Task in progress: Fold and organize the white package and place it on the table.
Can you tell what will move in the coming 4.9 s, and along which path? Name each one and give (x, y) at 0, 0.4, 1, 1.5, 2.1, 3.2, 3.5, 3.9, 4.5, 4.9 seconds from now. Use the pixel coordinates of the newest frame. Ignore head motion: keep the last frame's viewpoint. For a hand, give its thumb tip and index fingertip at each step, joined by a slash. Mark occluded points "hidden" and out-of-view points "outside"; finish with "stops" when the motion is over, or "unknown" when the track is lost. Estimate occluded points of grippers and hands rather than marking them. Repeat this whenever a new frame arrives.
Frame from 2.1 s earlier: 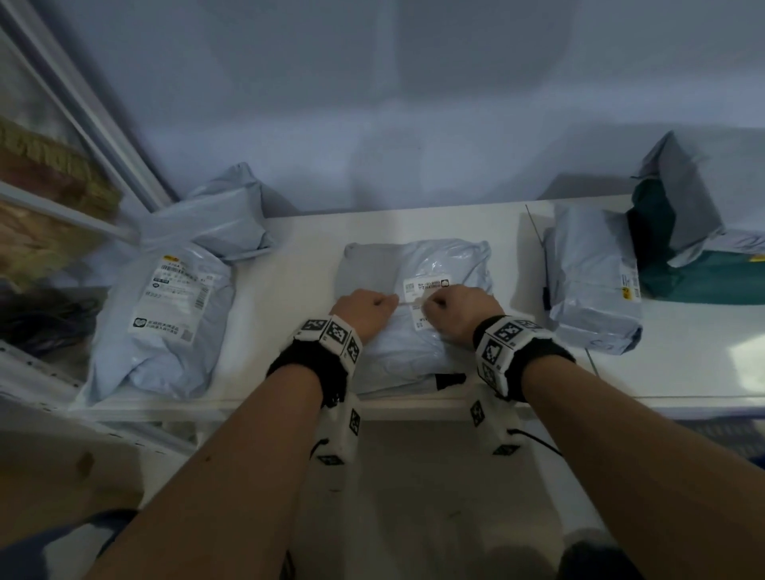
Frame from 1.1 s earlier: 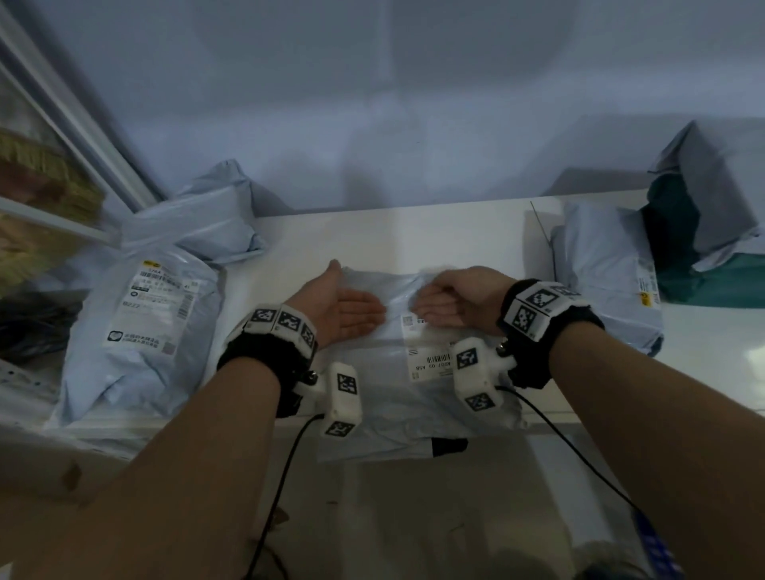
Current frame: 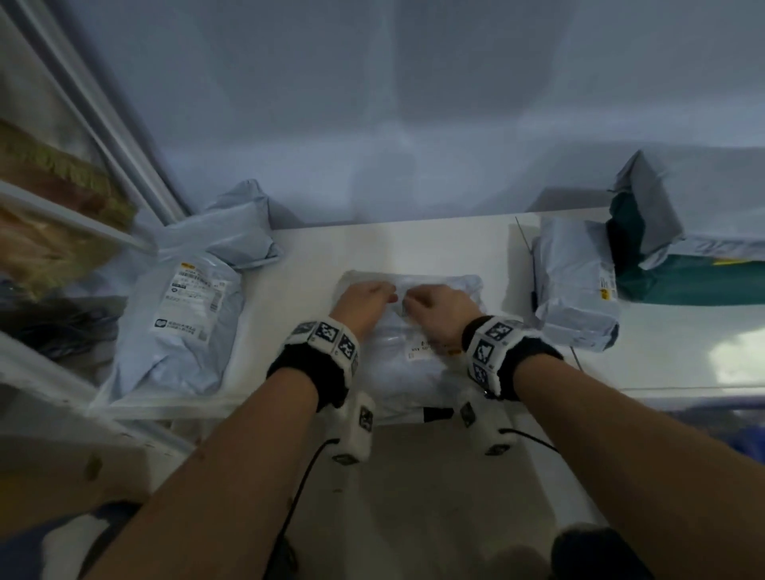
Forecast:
grey-white mailer with black edge stripe: (406, 344) (401, 334) (408, 309) (408, 297) (414, 304) (399, 314) (394, 314) (391, 313) (389, 315) (394, 318)
left hand: (393, 288)/(399, 297) (381, 351)/(383, 322) (364, 351)/(367, 348) (371, 295)/(367, 302) (393, 315)/(394, 308) (388, 370)/(381, 301) (380, 360)/(370, 327) (382, 344)/(367, 316) (376, 320)/(367, 291) (369, 350)/(375, 307)
right hand: (404, 301)/(405, 309) (399, 360)/(395, 314) (415, 336)/(410, 308) (412, 335)/(418, 316) (418, 318)/(427, 319) (402, 350)/(399, 302) (398, 350)/(398, 312) (398, 324)/(398, 308) (396, 304)/(398, 291) (399, 359)/(399, 317)

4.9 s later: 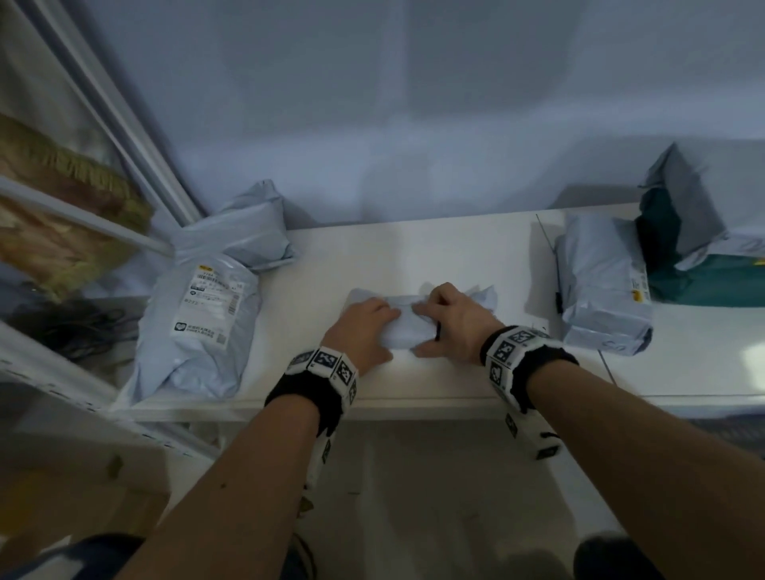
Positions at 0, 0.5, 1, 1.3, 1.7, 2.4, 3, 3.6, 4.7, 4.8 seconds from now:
grey-white mailer with black edge stripe: (414, 321) (422, 337) stops
left hand: (389, 353)/(394, 308) (403, 328)/(397, 326) (382, 335)/(377, 311) (395, 326)/(395, 302) (390, 338)/(387, 348) (379, 325)/(385, 325) (379, 326)/(385, 327) (397, 355)/(383, 318) (416, 366)/(406, 304) (425, 361)/(414, 308)
right hand: (419, 362)/(418, 319) (425, 338)/(421, 335) (453, 315)/(459, 301) (404, 333)/(409, 328) (420, 330)/(425, 337) (445, 311)/(447, 323) (455, 303)/(458, 315) (433, 333)/(435, 305) (417, 369)/(422, 302) (413, 368)/(416, 310)

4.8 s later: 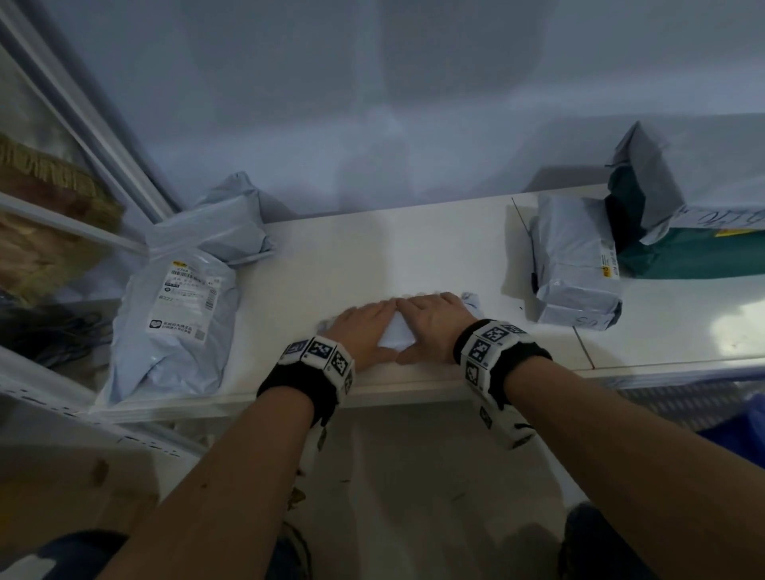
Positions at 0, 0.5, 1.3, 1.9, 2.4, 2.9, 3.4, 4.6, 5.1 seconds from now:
grey-white mailer with black edge stripe: (399, 328) (396, 327) (399, 327) (401, 329) (389, 321) (407, 293) (568, 221) (583, 246) (583, 246)
left hand: (406, 347)/(393, 295) (364, 355)/(355, 299) (342, 305)/(333, 301) (368, 322)/(323, 301) (360, 296)/(364, 297) (394, 254)/(414, 267) (561, 161)/(591, 200) (294, 220)/(315, 247) (123, 274)/(146, 286)
right hand: (395, 354)/(396, 297) (416, 348)/(417, 287) (444, 289)/(449, 281) (426, 322)/(441, 291) (383, 319)/(412, 312) (422, 284)/(420, 263) (595, 210)/(577, 209) (341, 248)/(350, 236) (215, 286)/(241, 280)

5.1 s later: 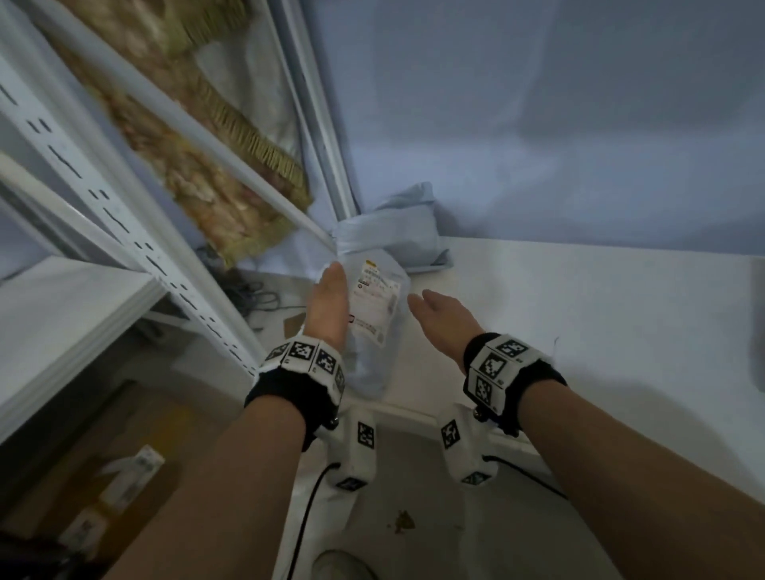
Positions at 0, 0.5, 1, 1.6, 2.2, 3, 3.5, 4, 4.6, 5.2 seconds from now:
plump grey-white mailer with large shipping label: (371, 318) (414, 313) (543, 334) (582, 356) (587, 367) (599, 367) (581, 364) (608, 364) (597, 366) (596, 364)
left hand: (337, 266)/(342, 279) (399, 287)/(392, 316) (507, 263)/(505, 262) (576, 315)/(521, 294) (576, 332)/(527, 309) (600, 311)/(586, 311) (551, 302)/(568, 313) (617, 297)/(602, 311) (591, 296)/(574, 315) (579, 300)/(573, 306)
right hand: (408, 294)/(422, 291) (428, 294)/(434, 294) (557, 308)/(577, 279) (612, 298)/(606, 302) (630, 307)/(608, 315) (630, 301)/(613, 311) (621, 294)/(619, 320) (642, 298)/(615, 311) (605, 290)/(604, 304) (632, 296)/(606, 306)

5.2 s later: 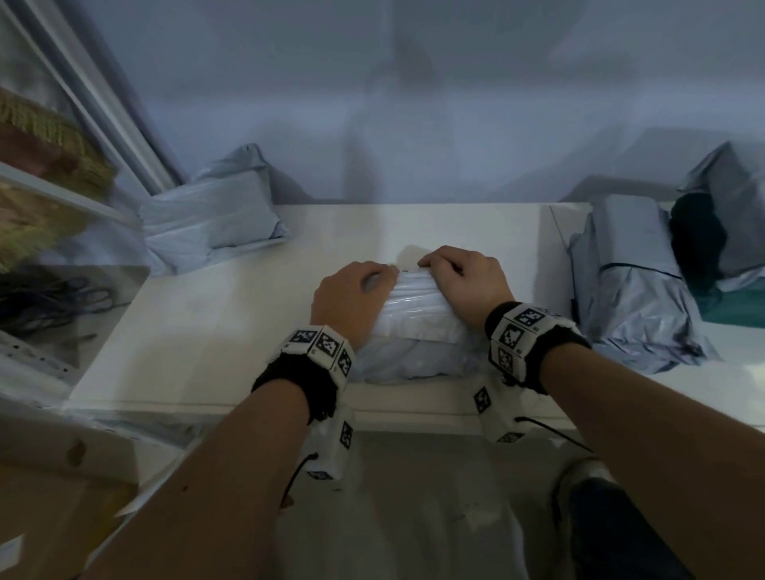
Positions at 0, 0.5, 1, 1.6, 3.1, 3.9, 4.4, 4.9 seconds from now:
plump grey-white mailer with large shipping label: (409, 325) (424, 319) (413, 325) (405, 323) (416, 319) (397, 330) (415, 321) (411, 325)
left hand: (391, 266)/(391, 271) (429, 268)/(422, 275) (364, 273)/(381, 274) (360, 270)/(375, 271) (357, 273)/(364, 285) (390, 243)/(374, 238) (401, 257)/(387, 243) (391, 273)/(374, 262)
right hand: (434, 257)/(418, 267) (444, 260)/(422, 266) (444, 259)/(420, 264) (394, 267)/(395, 274) (480, 252)/(467, 248) (412, 271)/(411, 245) (406, 262)/(405, 231) (404, 262)/(426, 239)

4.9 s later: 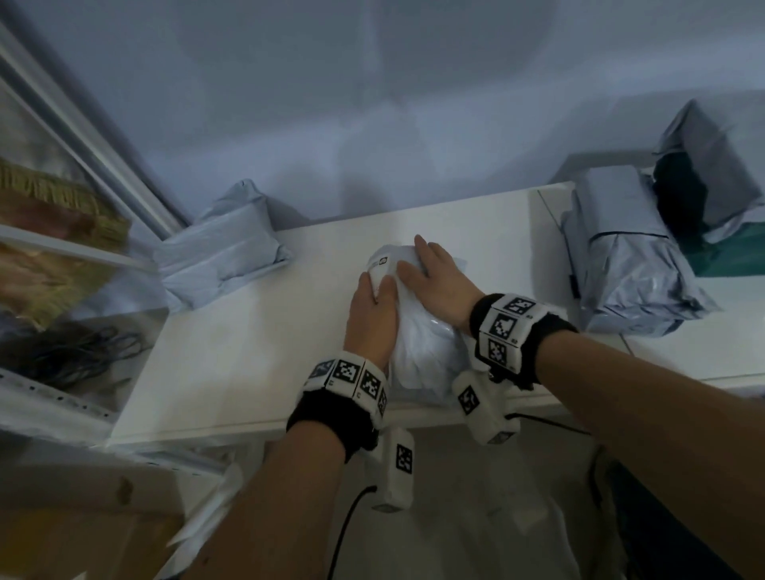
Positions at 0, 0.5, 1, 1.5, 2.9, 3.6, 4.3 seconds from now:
plump grey-white mailer with large shipping label: (415, 323) (413, 321) (413, 318) (415, 320) (410, 326) (399, 345) (406, 334)
left hand: (387, 276)/(371, 268) (400, 267)/(385, 266) (370, 265)/(353, 266) (370, 295)/(394, 300) (359, 283)/(351, 276) (338, 290)/(313, 283) (337, 294)/(359, 300)
right hand: (398, 264)/(417, 239) (406, 259)/(430, 242) (446, 251)/(443, 253) (442, 284)/(435, 289) (443, 273)/(432, 278) (434, 257)/(434, 259) (471, 279)/(442, 284)

